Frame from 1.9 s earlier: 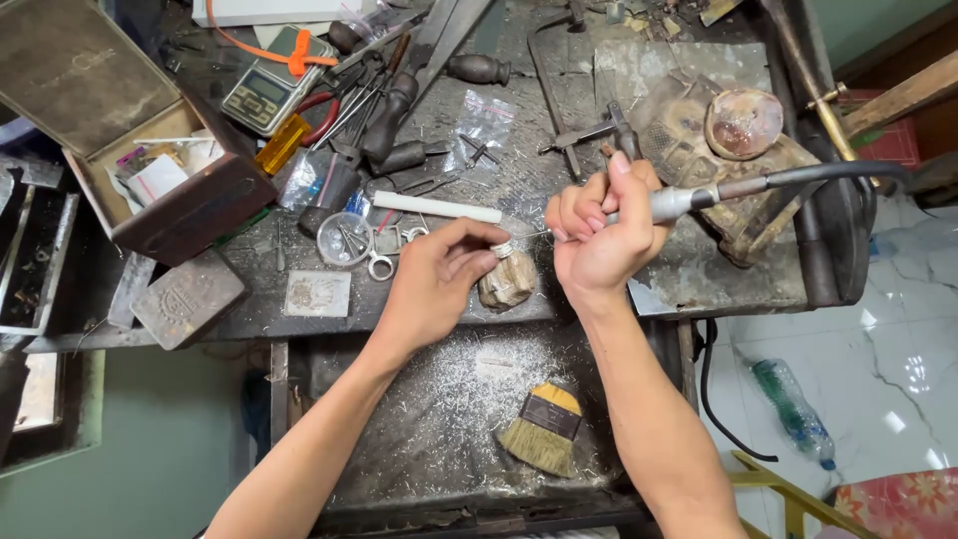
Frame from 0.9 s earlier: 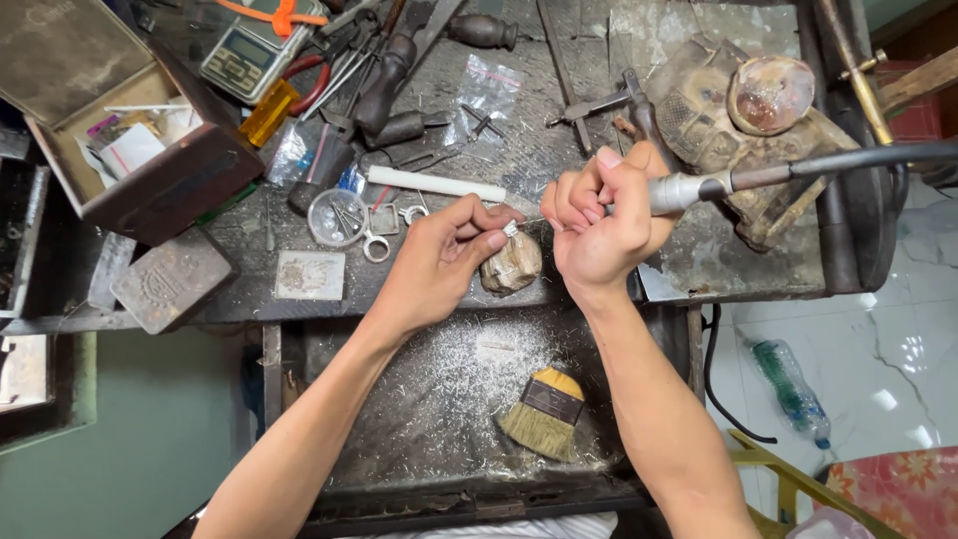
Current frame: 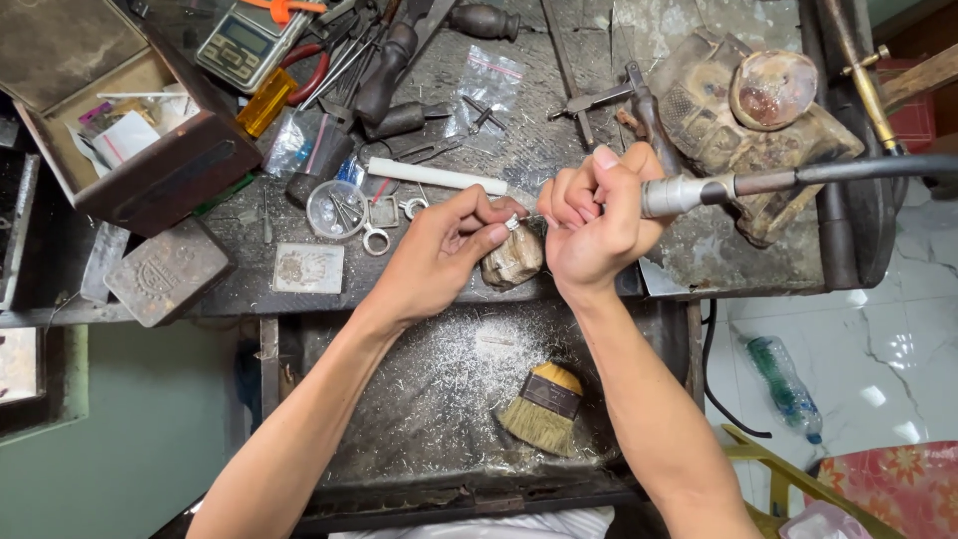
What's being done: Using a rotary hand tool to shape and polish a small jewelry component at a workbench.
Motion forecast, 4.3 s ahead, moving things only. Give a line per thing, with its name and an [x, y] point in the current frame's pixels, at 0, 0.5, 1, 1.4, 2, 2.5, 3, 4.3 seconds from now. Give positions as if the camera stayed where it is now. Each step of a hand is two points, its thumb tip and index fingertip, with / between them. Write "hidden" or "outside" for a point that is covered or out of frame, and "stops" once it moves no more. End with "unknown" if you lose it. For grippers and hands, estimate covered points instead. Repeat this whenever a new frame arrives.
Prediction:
rotary tool handpiece with flexible shaft: [671, 196] [663, 199] [665, 197] [662, 197] [673, 201] [678, 176] [641, 165] [678, 191]
left hand: [508, 227]/[505, 230] [507, 229]/[505, 230] [507, 229]/[504, 233] [505, 228]/[503, 232] [506, 227]/[503, 227] [500, 239]/[503, 218] [500, 240]/[502, 199] [501, 232]/[506, 217]
right hand: [598, 150]/[609, 197] [584, 157]/[600, 202] [585, 158]/[602, 201] [583, 157]/[598, 201] [597, 158]/[608, 205] [633, 117]/[624, 164] [594, 111]/[586, 159] [612, 143]/[615, 195]

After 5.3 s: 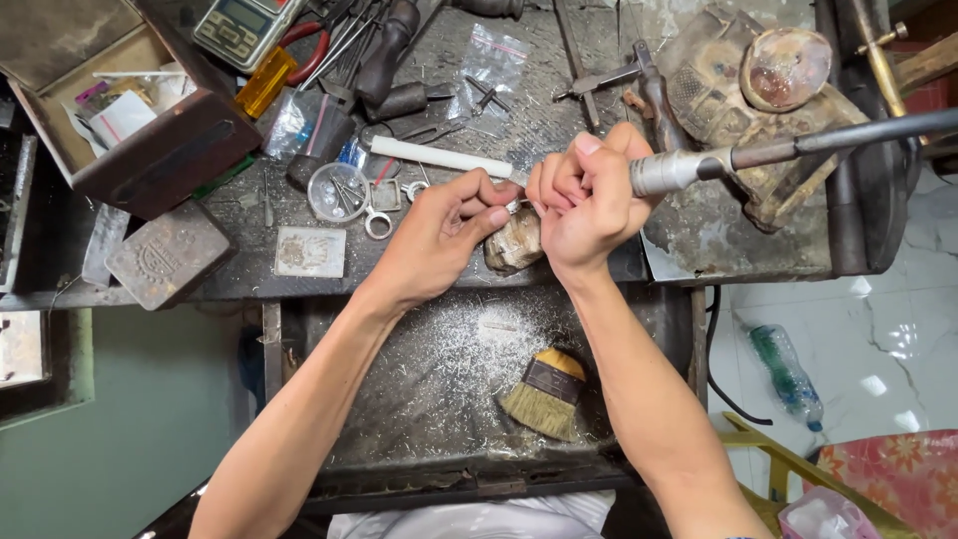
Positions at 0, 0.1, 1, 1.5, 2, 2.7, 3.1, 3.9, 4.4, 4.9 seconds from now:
rotary tool handpiece with flexible shaft: [663, 172] [663, 174] [706, 178] [677, 153] [656, 153] [692, 160] [687, 176] [675, 170] [679, 174] [677, 179]
left hand: [507, 211]/[509, 217] [507, 212]/[507, 217] [502, 212]/[513, 205] [503, 223]/[508, 204] [504, 219]/[514, 186] [505, 219]/[512, 204] [508, 215]/[512, 214] stops
right hand: [580, 137]/[596, 183] [579, 139]/[596, 181] [634, 137]/[638, 178] [631, 98]/[618, 146] [612, 98]/[600, 143] [664, 105]/[633, 162] [628, 123]/[630, 174] [605, 128]/[611, 171] [611, 132]/[620, 178] [604, 137]/[613, 180]

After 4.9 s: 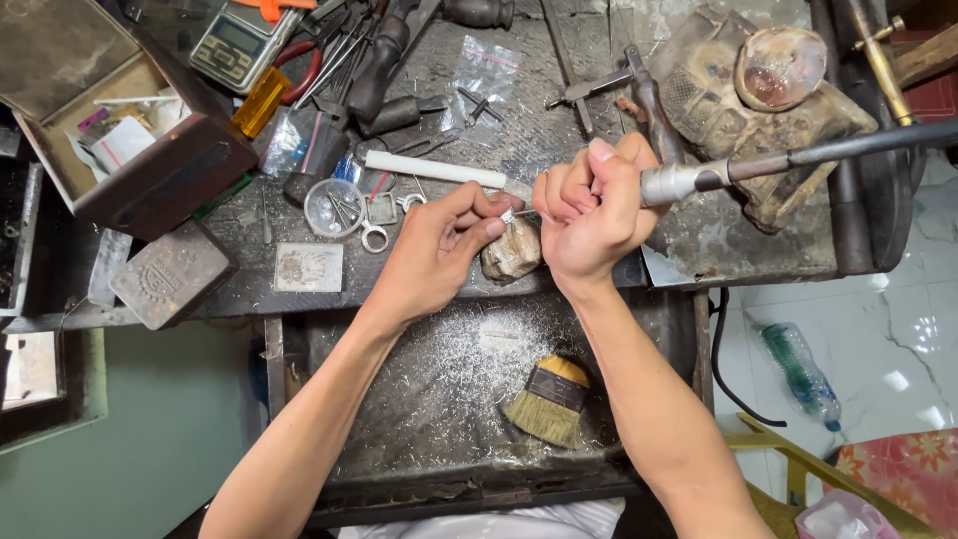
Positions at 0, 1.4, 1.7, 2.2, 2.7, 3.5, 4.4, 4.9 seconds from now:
rotary tool handpiece with flexible shaft: [668, 184] [709, 176] [712, 172] [649, 147] [678, 153] [694, 164] [675, 179] [677, 180]
small silver ring: [507, 217] [475, 222] [474, 221] [474, 221] [474, 221] [501, 222] stops
left hand: [503, 220]/[504, 225] [472, 236]/[481, 222] [525, 353]/[493, 360] [467, 178]/[478, 165] [465, 177]/[475, 176] [494, 232]/[503, 212] [497, 227]/[502, 223] [499, 224]/[505, 223]
right hand: [593, 145]/[604, 187] [644, 127]/[649, 176] [643, 133]/[652, 177] [601, 95]/[596, 142] [633, 97]/[623, 143] [633, 122]/[636, 174] [609, 139]/[622, 182] [606, 141]/[620, 184]

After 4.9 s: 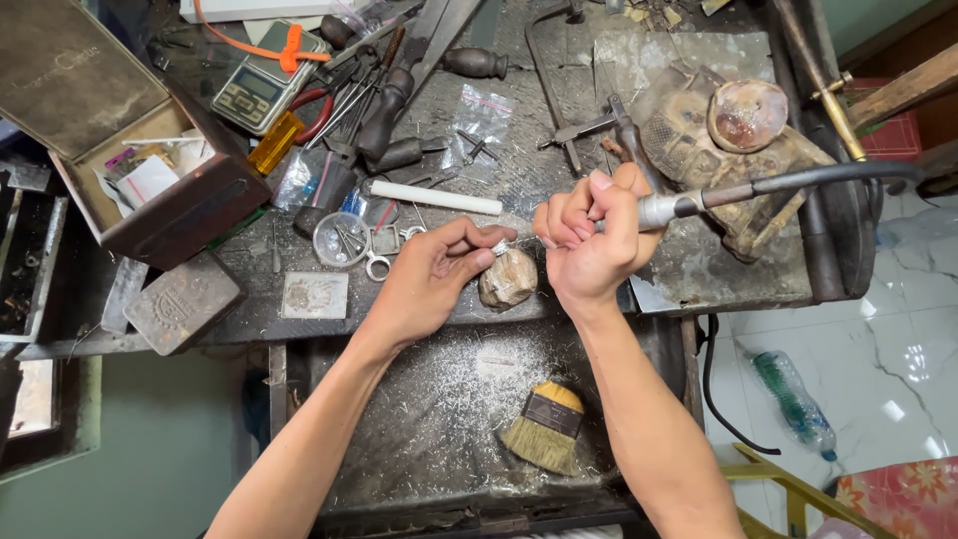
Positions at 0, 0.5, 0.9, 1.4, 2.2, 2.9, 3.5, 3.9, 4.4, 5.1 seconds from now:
rotary tool handpiece with flexible shaft: [656, 211] [647, 211] [638, 214] [640, 217] [638, 212] [630, 191] [666, 206] [651, 218] [658, 219] [644, 217]
right hand: [591, 176]/[604, 215] [580, 176]/[597, 214] [567, 180]/[587, 220] [571, 184]/[587, 221] [566, 182]/[585, 217] [587, 144]/[585, 186] [607, 172]/[612, 213] [587, 182]/[597, 220] [593, 181]/[602, 217] [572, 186]/[585, 219]

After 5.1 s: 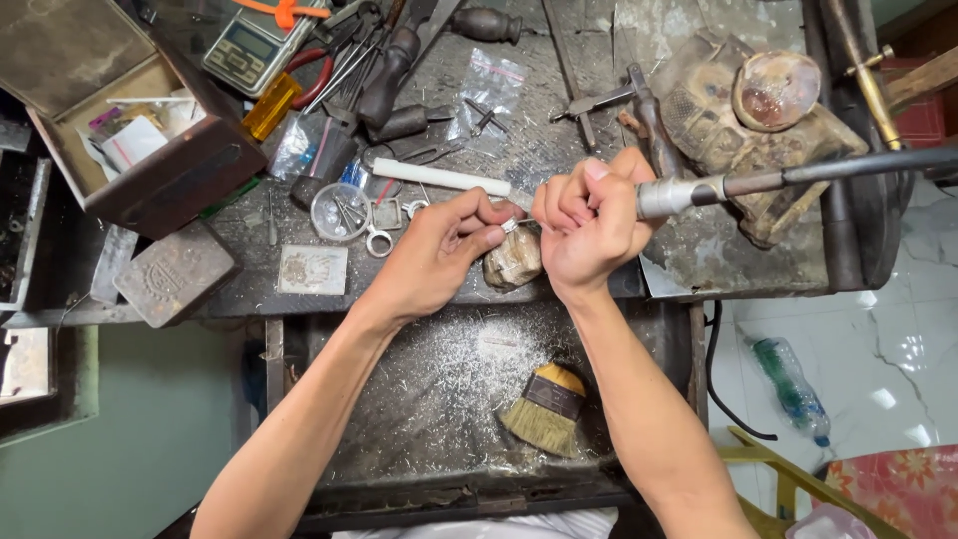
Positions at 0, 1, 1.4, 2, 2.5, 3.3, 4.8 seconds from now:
rotary tool handpiece with flexible shaft: [665, 198] [659, 195] [668, 201] [648, 170] [644, 170] [666, 188] [679, 192]
right hand: [589, 163]/[602, 198] [579, 163]/[596, 202] [594, 164]/[607, 205] [602, 122]/[594, 167] [600, 119]/[592, 164] [599, 149]/[605, 191] [615, 148]/[615, 192]

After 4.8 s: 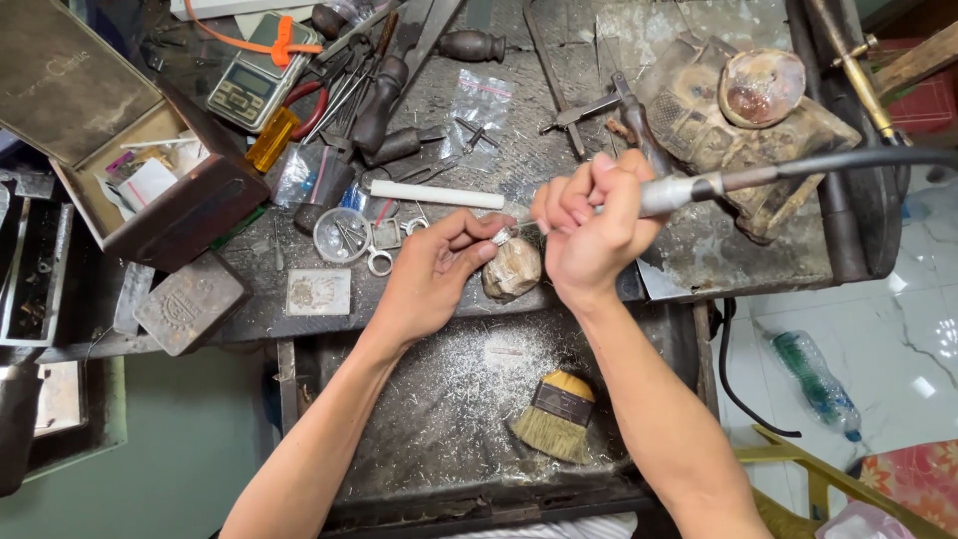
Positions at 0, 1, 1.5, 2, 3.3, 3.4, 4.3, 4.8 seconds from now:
rotary tool handpiece with flexible shaft: [665, 195] [665, 190] [660, 192] [654, 190] [639, 190] [640, 192] [634, 186] [631, 180]
right hand: [598, 156]/[602, 199] [608, 147]/[607, 190] [590, 158]/[599, 199] [585, 158]/[595, 199] [567, 159]/[582, 201] [564, 161]/[579, 203] [562, 161]/[577, 198] [557, 157]/[574, 196]

